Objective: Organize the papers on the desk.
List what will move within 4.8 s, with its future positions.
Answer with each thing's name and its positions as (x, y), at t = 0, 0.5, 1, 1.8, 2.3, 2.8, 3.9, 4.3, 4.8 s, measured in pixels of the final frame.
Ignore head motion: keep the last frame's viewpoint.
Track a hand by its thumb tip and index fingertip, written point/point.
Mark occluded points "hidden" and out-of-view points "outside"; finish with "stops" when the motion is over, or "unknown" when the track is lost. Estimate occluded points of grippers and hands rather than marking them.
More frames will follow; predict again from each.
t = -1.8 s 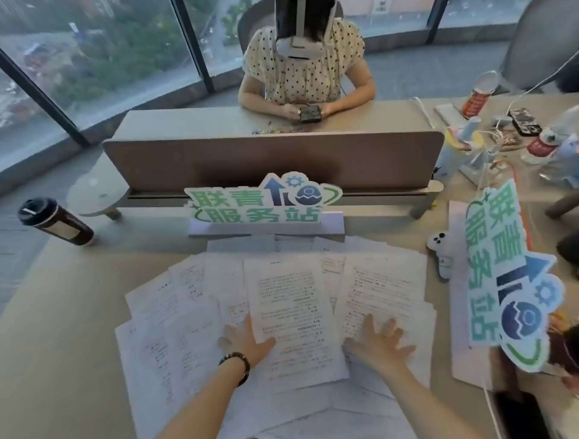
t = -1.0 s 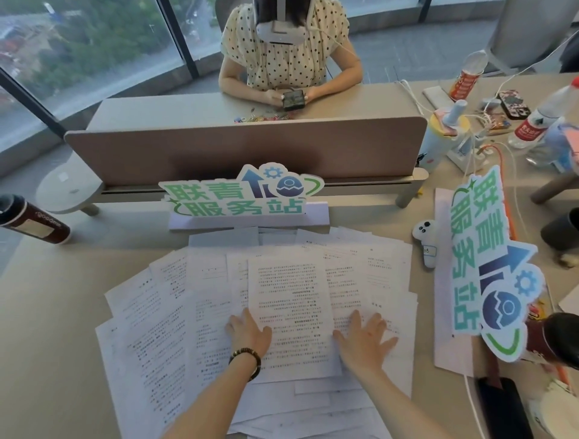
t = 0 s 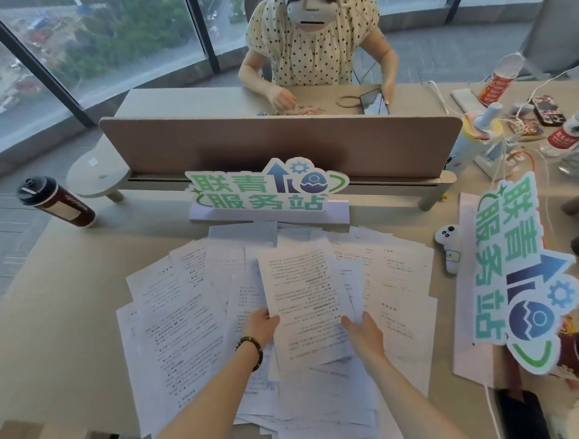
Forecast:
stack of printed papers: (306, 306) (309, 307) (311, 307) (314, 314) (317, 304) (315, 286) (306, 323) (294, 316) (291, 309)
left hand: (279, 320)/(280, 323) (292, 315)/(287, 309) (292, 315)/(294, 309) (298, 321)/(299, 315) (299, 317)/(299, 311) (297, 303)/(298, 296) (277, 319)/(279, 312) (261, 321)/(264, 311) (262, 309)/(264, 306)
right hand: (344, 316)/(354, 314) (343, 327)/(352, 310) (350, 320)/(361, 308) (347, 314)/(353, 320) (350, 313)/(360, 297) (350, 287)/(359, 285) (342, 317)/(347, 302) (337, 314)/(343, 299) (341, 304)/(343, 294)

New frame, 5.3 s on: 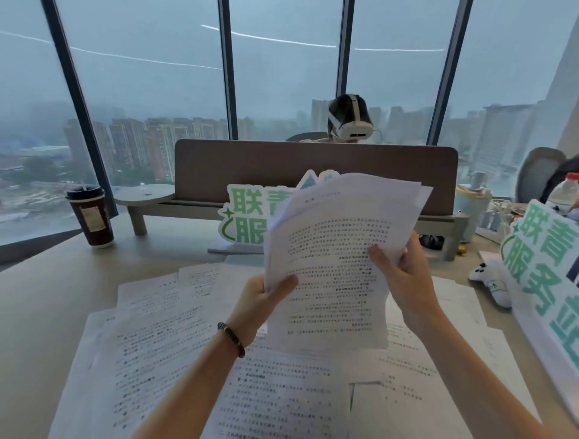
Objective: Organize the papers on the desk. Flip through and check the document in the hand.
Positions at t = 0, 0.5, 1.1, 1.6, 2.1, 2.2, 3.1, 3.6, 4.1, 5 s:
stack of printed papers: (333, 262) (331, 224) (338, 227) (330, 259) (328, 258) (330, 260) (331, 275) (312, 321) stops
left hand: (294, 279)/(299, 278) (292, 242)/(302, 239) (301, 236)/(311, 239) (297, 275)/(302, 271) (300, 287)/(303, 284) (303, 285)/(305, 282) (302, 295)/(307, 295) (287, 322)/(287, 330) stops
right hand: (371, 244)/(383, 224) (382, 242)/(377, 234) (382, 230)/(381, 220) (372, 243)/(382, 219) (370, 251)/(364, 241) (366, 261)/(364, 244) (375, 294)/(373, 280) (383, 332)/(396, 317) (414, 328)/(435, 324) (423, 342)/(440, 331)

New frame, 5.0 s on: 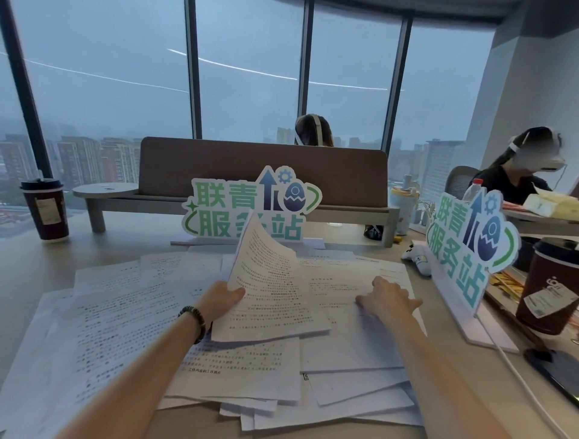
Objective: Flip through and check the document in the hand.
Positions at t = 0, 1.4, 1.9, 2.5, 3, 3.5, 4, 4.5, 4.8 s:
stack of printed papers: (268, 288) (271, 288) (272, 289) (272, 290) (270, 289) (269, 288) (264, 289) (268, 274) (285, 278)
bunch of printed form sheets: (346, 312) (342, 306) (343, 305) (348, 307) (353, 309) (352, 291) (336, 242) (302, 236) (287, 273)
left hand: (243, 290)/(244, 296) (248, 290)/(250, 294) (249, 292)/(251, 296) (250, 291)/(251, 296) (248, 290)/(249, 295) (247, 292)/(249, 294) (246, 289)/(249, 292) (240, 269)/(249, 275) (249, 272)/(256, 272)
right hand: (360, 298)/(374, 290) (368, 297)/(369, 295) (371, 287)/(373, 287) (360, 294)/(373, 289) (359, 291)/(371, 287) (358, 280)/(364, 279) (337, 212)/(341, 216) (338, 220)/(342, 223) (327, 264)/(329, 275)

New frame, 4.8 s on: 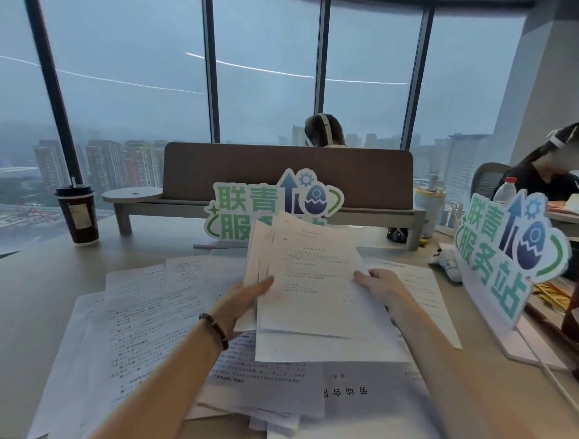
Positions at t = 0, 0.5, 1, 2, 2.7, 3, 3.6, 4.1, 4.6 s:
stack of printed papers: (309, 285) (302, 274) (313, 204) (306, 244) (277, 289) (280, 291) (291, 293) (284, 291) (289, 295)
bunch of contract sheets with title page: hidden hidden hidden (364, 359) (364, 359) (364, 359) (368, 348) (367, 334) (362, 319)
left hand: (274, 279)/(279, 279) (272, 279)/(277, 270) (276, 235)/(279, 220) (278, 245)/(285, 241) (246, 284)/(245, 287) (251, 288)/(248, 293) (264, 289)/(264, 295) (258, 288)/(259, 295) (265, 292)/(267, 297)
right hand: (353, 271)/(355, 282) (345, 274)/(339, 265) (353, 233)/(353, 222) (344, 242)/(343, 234) (355, 294)/(367, 300) (356, 300)/(364, 284) (339, 307)/(360, 280) (356, 295)/(366, 291) (350, 279)/(355, 289)

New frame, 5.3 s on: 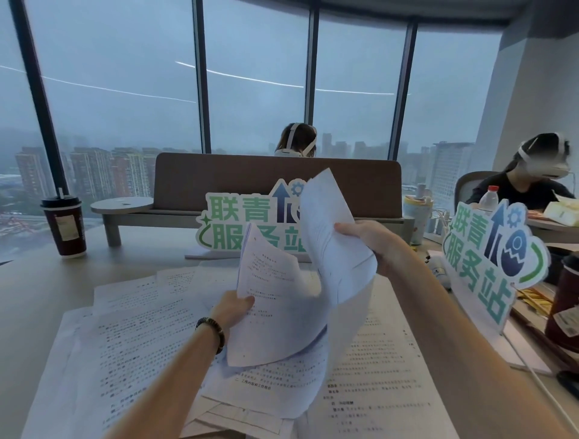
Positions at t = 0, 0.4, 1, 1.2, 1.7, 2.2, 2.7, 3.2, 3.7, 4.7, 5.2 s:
stack of printed papers: (273, 303) (268, 285) (261, 283) (268, 286) (266, 281) (263, 281) (295, 277) (295, 254) (293, 260) (276, 311) (281, 306)
bunch of contract sheets with title page: (337, 258) (331, 225) (327, 259) (321, 277) (319, 281) (317, 267) hidden hidden hidden hidden hidden
bunch of printed text sheets: hidden hidden hidden hidden hidden hidden hidden hidden (371, 368) (371, 368) (372, 354)
left hand: (252, 298)/(256, 303) (252, 287)/(255, 287) (260, 274)/(269, 281) (274, 299)/(276, 293) (263, 290)/(265, 288) (250, 279)/(251, 277) (263, 276)/(267, 278) (268, 274)/(270, 267) (268, 276)/(275, 271) (250, 301)/(248, 310) (253, 300)/(252, 310)
right hand: (332, 227)/(332, 235) (350, 190)/(346, 193) (358, 220)/(361, 218) (360, 240)/(363, 238) (369, 254)/(370, 254) (368, 266)/(366, 267) (336, 285)/(333, 291) (340, 269)/(334, 255) (328, 259)/(339, 239) (346, 310)/(367, 303) (344, 315)/(365, 293)

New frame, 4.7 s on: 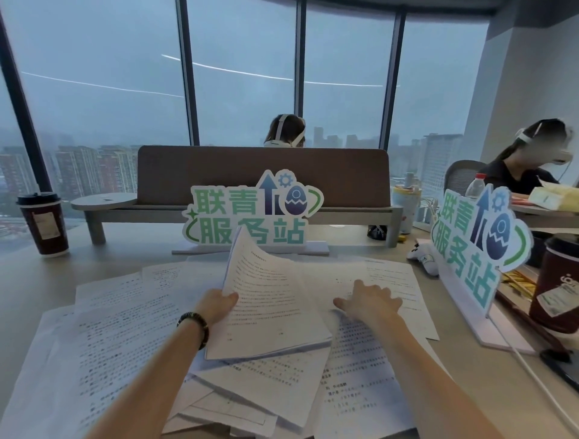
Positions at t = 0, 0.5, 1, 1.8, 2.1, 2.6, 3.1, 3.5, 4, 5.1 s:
stack of printed papers: (264, 303) (269, 298) (264, 295) (273, 298) (273, 301) (272, 301) (280, 286) (294, 277) (293, 277) (283, 250)
bunch of printed text sheets: (357, 348) (358, 341) (350, 332) (352, 320) (354, 318) (352, 263) (311, 275) (306, 270) hidden hidden
left hand: (237, 294)/(236, 303) (240, 292)/(240, 303) (236, 289)/(239, 297) (246, 293)/(250, 299) (248, 294)/(249, 302) (248, 295)/(250, 302) (247, 265)/(263, 278) (257, 279)/(261, 276) (260, 280)/(265, 272) (259, 275)/(264, 267)
right hand: (335, 299)/(355, 292) (332, 304)/(353, 282) (351, 286)/(367, 272) (361, 285)/(373, 276) (348, 298)/(353, 291) (335, 231)/(335, 230) (338, 252)/(347, 248) (341, 266)/(343, 264) (326, 264)/(330, 253) (314, 227)/(335, 196)

